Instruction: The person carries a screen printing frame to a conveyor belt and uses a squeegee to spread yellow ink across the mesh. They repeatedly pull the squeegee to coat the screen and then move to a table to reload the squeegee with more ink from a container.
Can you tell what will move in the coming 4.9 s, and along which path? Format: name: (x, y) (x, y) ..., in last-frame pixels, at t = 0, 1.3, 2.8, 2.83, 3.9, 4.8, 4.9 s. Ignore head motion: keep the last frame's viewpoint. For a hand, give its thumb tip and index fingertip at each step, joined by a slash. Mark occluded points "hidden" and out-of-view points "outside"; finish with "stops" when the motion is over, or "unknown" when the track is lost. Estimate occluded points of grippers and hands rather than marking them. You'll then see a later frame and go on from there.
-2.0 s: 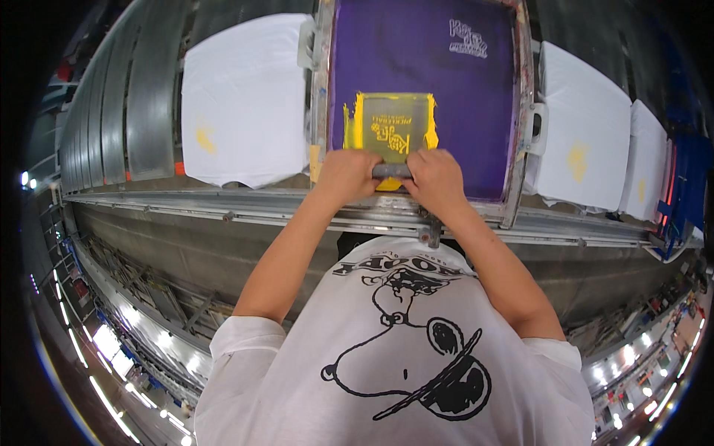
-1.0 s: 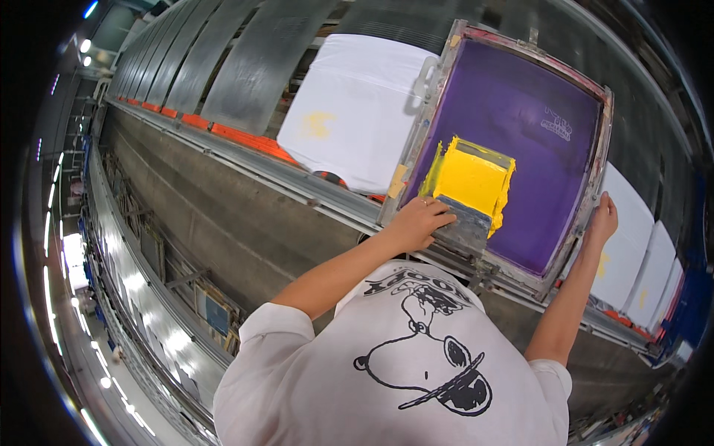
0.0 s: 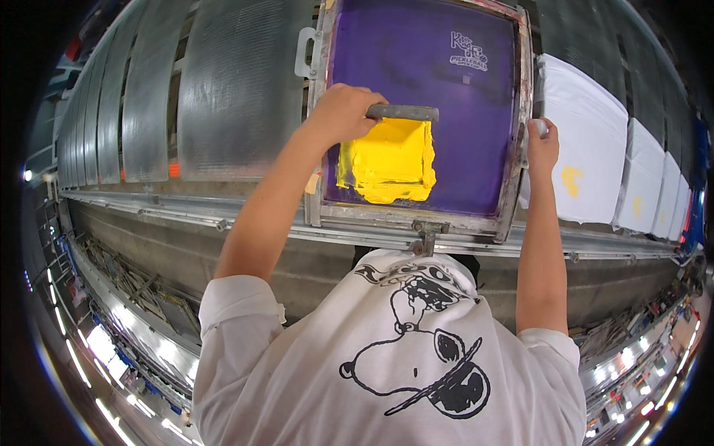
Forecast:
purple screen printing frame: (421, 106) (420, 103) (627, 219) (634, 226) (619, 318) (595, 327) (601, 321)
grey squeegee: (399, 114) (389, 170) (538, 194) (550, 200) (603, 261) (607, 293) (610, 288)
left hand: (377, 119)/(384, 108) (370, 181)/(369, 166) (518, 173)/(533, 193) (533, 177)/(546, 199) (606, 241)/(600, 258) (619, 279)/(603, 276) (621, 276)/(605, 270)
right hand: (532, 118)/(543, 119) (406, 166)/(419, 154) (643, 317)/(637, 303) (638, 327)/(632, 313) (554, 429)/(562, 407) (571, 359)/(567, 344) (578, 348)/(574, 332)

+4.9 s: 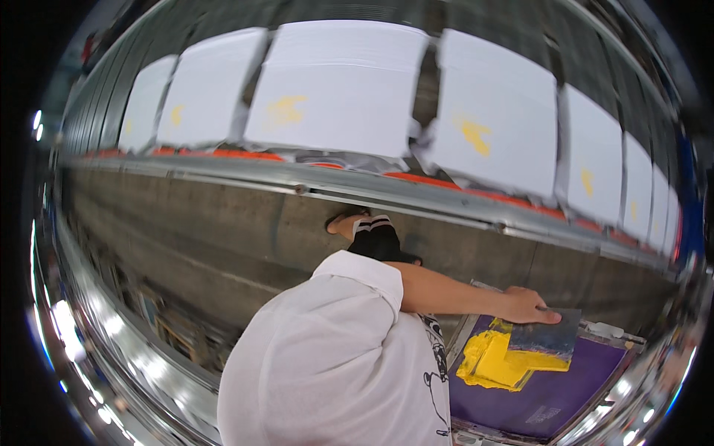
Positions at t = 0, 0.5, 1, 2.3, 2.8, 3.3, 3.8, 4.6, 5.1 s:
purple screen printing frame: (535, 377) (552, 365) (555, 371) (537, 363) (514, 379) (505, 383) (530, 390) (611, 332) (632, 315)
grey squeegee: (544, 338) (534, 323) (538, 325) (540, 306) (504, 314) (510, 302) (545, 317) (605, 275) (632, 269)
left hand: (558, 322)/(539, 316) (538, 301)/(515, 299) (538, 284)/(518, 302) (544, 283)/(516, 298) (515, 294)/(499, 301) (523, 289)/(509, 300) (561, 306)/(549, 312) (613, 266)/(606, 273) (638, 262)/(631, 268)
right hand: (510, 406)/(506, 387) (528, 383)/(521, 364) (530, 396)/(522, 381) outside/(470, 433) outside/(427, 434) (415, 443)/(422, 421) (426, 434)/(437, 418) (567, 393)/(568, 379) (597, 360)/(592, 350)

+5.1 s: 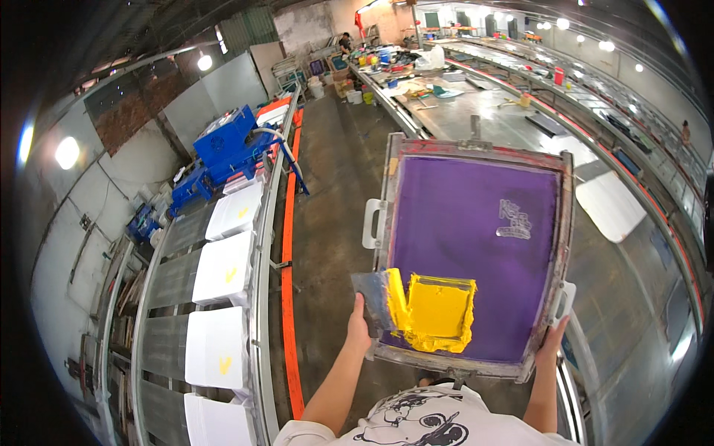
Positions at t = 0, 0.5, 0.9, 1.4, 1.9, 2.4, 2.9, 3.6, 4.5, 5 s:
purple screen printing frame: (471, 256) (395, 178) (406, 135) (366, 110) (361, 85) (341, 81) (348, 76) (335, 71) (326, 61) (325, 59)
grey squeegee: (378, 300) (338, 220) (361, 153) (337, 128) (343, 95) (327, 90) (327, 80) (320, 82) (312, 69) (312, 65)
left hand: (358, 296)/(376, 296) (324, 217)/(337, 219) (345, 147)/(356, 154) (325, 126)/(335, 130) (334, 94)/(342, 100) (320, 90)/(328, 94) (321, 80)/(326, 83) (314, 81)/(318, 85) (307, 68)/(311, 71) (308, 65)/(312, 67)
right hand: (568, 318)/(546, 312) (477, 199)/(475, 209) (460, 166)/(462, 175) (416, 115)/(419, 122) unknown

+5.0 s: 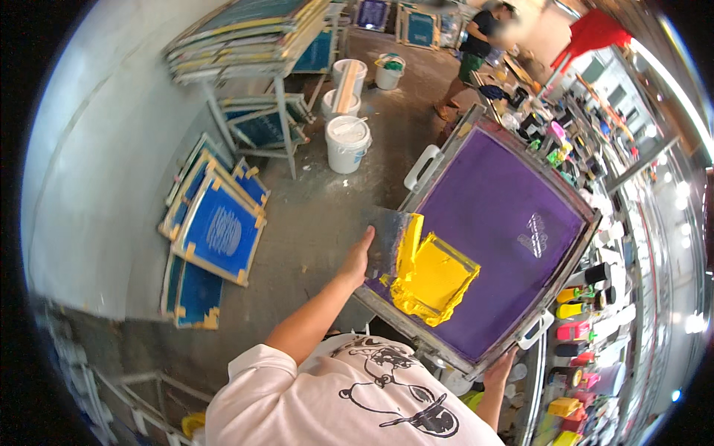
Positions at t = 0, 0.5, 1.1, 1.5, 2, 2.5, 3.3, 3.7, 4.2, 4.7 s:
purple screen printing frame: (482, 243) (451, 131) (397, 68) (404, 56) (397, 45) (410, 37) (432, 35) (462, 43) (484, 45) (512, 54)
grey squeegee: (393, 243) (382, 127) (351, 73) (365, 57) (370, 53) (384, 33) (408, 22) (445, 28) (467, 32) (504, 40)
left hand: (369, 231)/(385, 239) (368, 117)/(377, 128) (345, 68)/(351, 75) (361, 52)/(361, 57) (369, 48)/(367, 53) (383, 30)/(381, 35) (407, 20)/(408, 25) (443, 24)/(443, 29) (466, 28)/(466, 33) (503, 37)/(504, 42)
right hand: (515, 349)/(499, 341) (500, 202)/(488, 206) (442, 73)/(441, 88) (441, 57)/(439, 69) (427, 36)/(427, 46) (436, 36)/(436, 45) (451, 36)/(451, 43) (478, 46)/(475, 53) (499, 46)/(497, 52) (520, 58)/(516, 62)

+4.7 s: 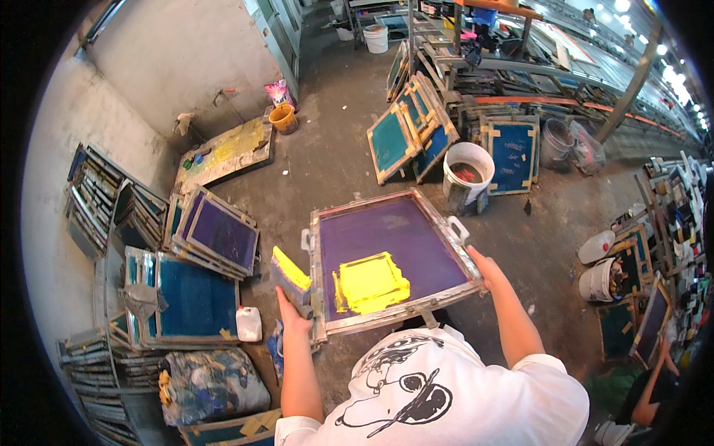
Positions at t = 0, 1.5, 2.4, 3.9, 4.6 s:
purple screen printing frame: (387, 256) (394, 113) (413, 112) (408, 102) (408, 102)
grey squeegee: (290, 279) (343, 83) (381, 91) (344, 89) (370, 92)
yellow ink tub with black-handled spatula: hidden (457, 51) (457, 51) (449, 57) (429, 62)
left hand: (278, 285)/(298, 278) (336, 76)/(345, 85) (378, 84)/(381, 95) (454, 67)/(448, 60) (430, 70)/(433, 71)
right hand: (468, 247)/(466, 263) (427, 127)/(428, 140) (358, 127)/(356, 131) (344, 84)/(346, 93) (365, 88)/(365, 94)

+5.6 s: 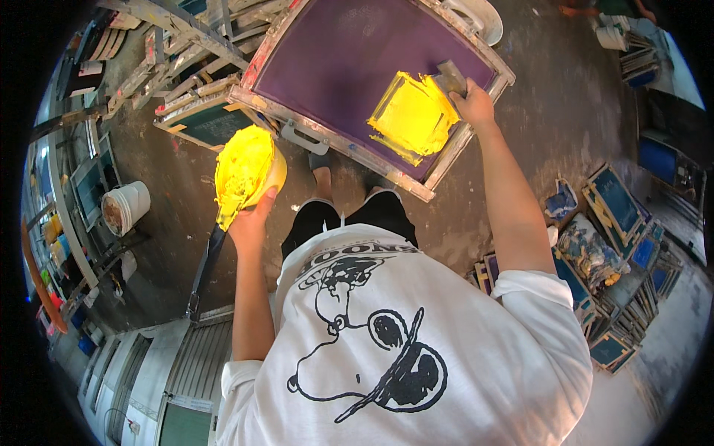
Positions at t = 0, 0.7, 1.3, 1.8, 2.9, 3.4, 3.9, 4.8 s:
grey squeegee: (448, 89) (449, 100) (418, 110) (440, 105) (441, 138) (393, 102) (425, 128) (437, 99)
yellow ink tub with black-handled spatula: (251, 167) (264, 133) (252, 154) (250, 157) (254, 141) (267, 148) (248, 146) (258, 140)
left hand: (272, 191)/(253, 176) (288, 171)/(275, 147) (287, 181)/(273, 159) (287, 182)/(270, 158) (294, 169)/(286, 148) (299, 175)/(287, 154) (295, 172)/(282, 150) (315, 145)/(309, 125)
right hand: (451, 94)/(462, 88) (444, 97)/(461, 101) (435, 113)/(425, 97) (442, 113)/(453, 100) (436, 129)/(451, 139) (404, 109)/(405, 97) (416, 127)/(431, 133) (441, 105)/(456, 93)

